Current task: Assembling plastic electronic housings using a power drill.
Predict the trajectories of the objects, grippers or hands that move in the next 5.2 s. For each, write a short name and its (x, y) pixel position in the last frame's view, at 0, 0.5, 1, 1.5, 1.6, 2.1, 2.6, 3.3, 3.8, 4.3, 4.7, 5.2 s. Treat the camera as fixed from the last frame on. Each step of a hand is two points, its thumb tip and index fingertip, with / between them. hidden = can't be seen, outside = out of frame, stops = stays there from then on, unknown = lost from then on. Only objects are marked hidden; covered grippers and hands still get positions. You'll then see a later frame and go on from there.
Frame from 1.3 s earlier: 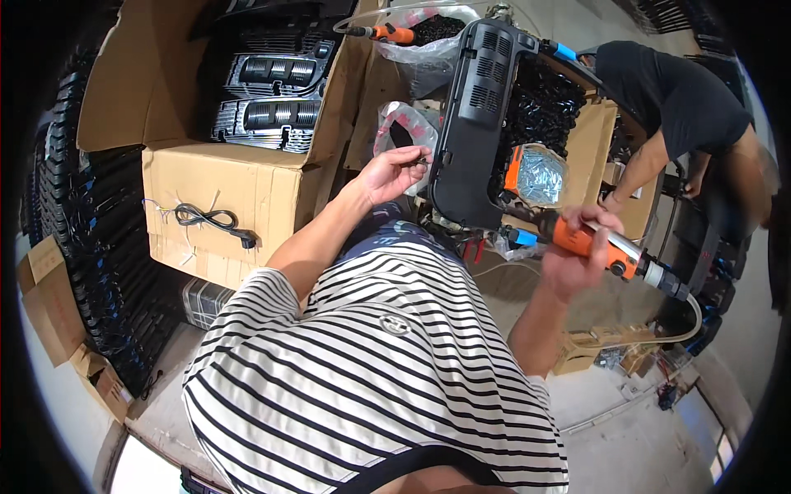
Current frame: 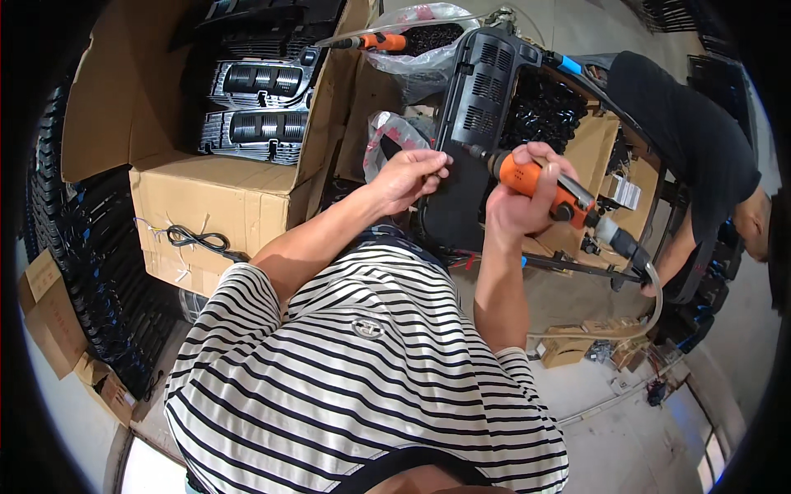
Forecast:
orange pneumatic screwdriver with hose: (544, 189) (523, 137) (498, 129) (496, 126) (491, 125) (522, 149) (579, 185) (625, 149) (615, 122) (609, 62) (593, 51) (592, 48)
small black screw: (449, 151) (454, 117) hidden hidden hidden hidden hidden hidden hidden hidden hidden hidden
small black screw: hidden hidden hidden hidden hidden hidden (469, 130) (517, 108) (525, 85) hidden hidden hidden
left hand: (442, 153)/(447, 161) (450, 159)/(422, 162) (446, 157)/(425, 162) (408, 147)/(420, 145) (410, 147)/(422, 145) (426, 141)/(436, 135) (463, 123)/(469, 130) (506, 102)/(512, 101) (515, 79)/(517, 87) (453, 48)/(450, 44) (454, 48)/(453, 45) (443, 62)/(452, 70)
right hand: (555, 168)/(551, 156) (512, 109)/(518, 107) (477, 106)/(487, 102) (470, 106)/(479, 100) (467, 108)/(476, 101) (505, 123)/(511, 115) (594, 175)/(591, 155) (637, 147)/(627, 129) (634, 117)/(622, 106) (603, 40)/(603, 42) (578, 29)/(582, 32) (575, 26)/(581, 31)

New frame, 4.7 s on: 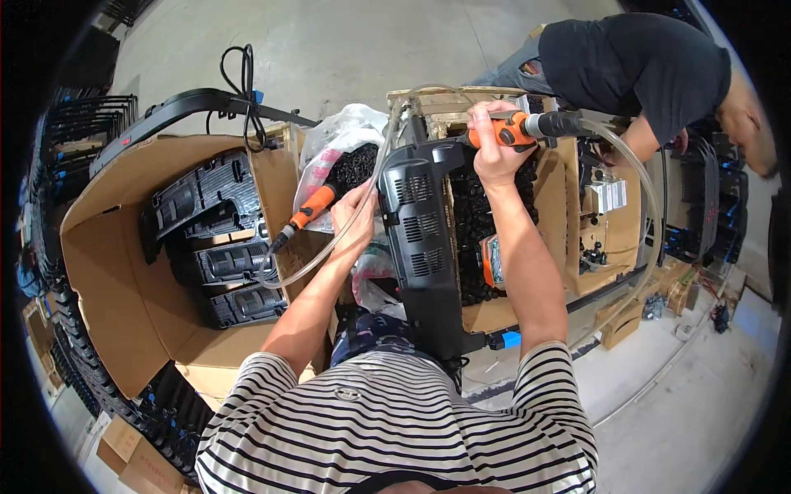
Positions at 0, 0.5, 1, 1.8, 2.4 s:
orange pneumatic screwdriver with hose: (507, 130) (505, 122) (528, 219) (501, 193) (446, 124)
small black screw: hidden hidden (428, 212) (408, 195) hidden
left hand: (373, 190)/(372, 179) (369, 221)/(381, 221) (413, 217)/(421, 213) (404, 201)/(418, 204) (353, 249)/(366, 252)
right hand: (480, 110)/(487, 109) (476, 104)/(485, 104) (521, 198)/(517, 184) (496, 166)/(492, 159) (415, 108)/(425, 109)

